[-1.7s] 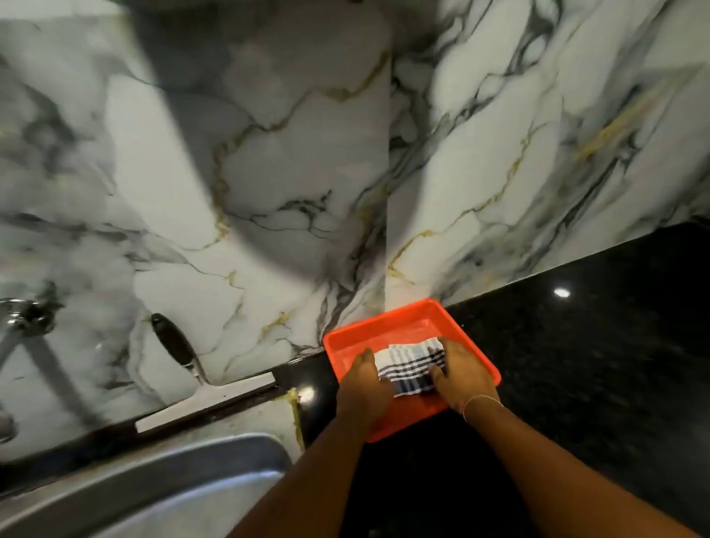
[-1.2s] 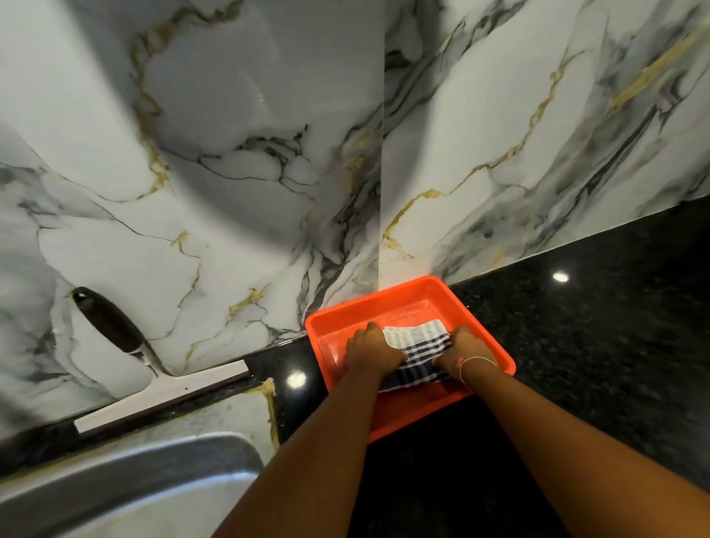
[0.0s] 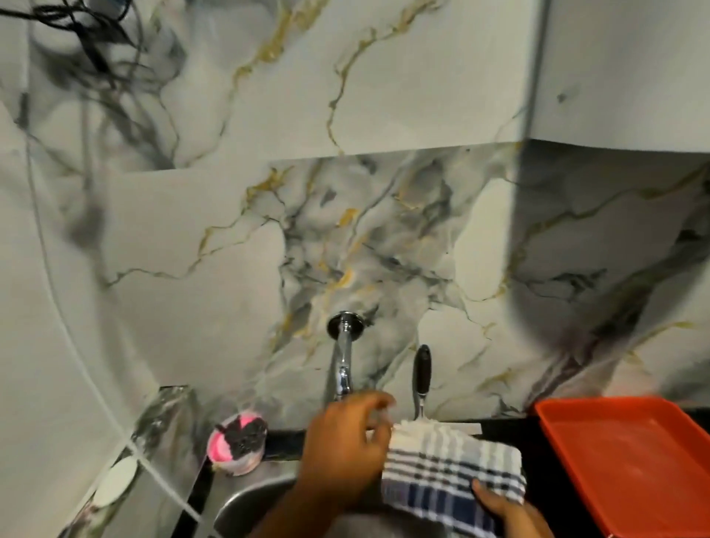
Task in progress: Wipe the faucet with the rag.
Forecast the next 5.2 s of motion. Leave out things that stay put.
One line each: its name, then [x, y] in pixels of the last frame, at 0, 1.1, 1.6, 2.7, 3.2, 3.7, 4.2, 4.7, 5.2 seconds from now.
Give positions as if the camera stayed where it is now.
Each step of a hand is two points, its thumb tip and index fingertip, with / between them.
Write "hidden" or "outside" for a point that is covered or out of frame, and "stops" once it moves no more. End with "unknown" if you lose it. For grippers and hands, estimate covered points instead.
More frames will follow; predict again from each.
navy and white checked rag: [449, 477] [333, 352] [330, 323] [329, 333] [344, 348] [348, 362] [332, 389] [336, 323] [323, 351]
left hand: [387, 422]/[395, 401] [327, 274]/[347, 237] stops
right hand: [507, 505]/[499, 518] [348, 346]/[328, 346] [332, 338]/[336, 339] [321, 337]/[347, 326] [346, 341]/[324, 334] [347, 361]/[327, 357] [344, 386]/[328, 381] [313, 380]/[322, 368] [325, 414]/[332, 407]

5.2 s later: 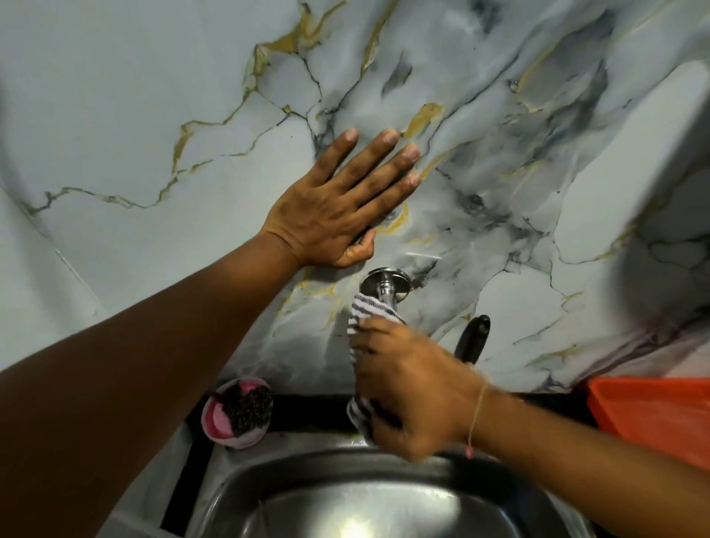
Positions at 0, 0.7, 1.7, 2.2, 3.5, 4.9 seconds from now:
navy and white checked rag: [366, 324] [396, 378] [397, 379] [390, 347] [348, 345] [414, 408]
right hand: [372, 414]/[378, 401] [395, 332]/[363, 344] [406, 340]/[372, 347] [389, 310]/[362, 322] [342, 337]/[360, 339] [409, 406]/[387, 378]

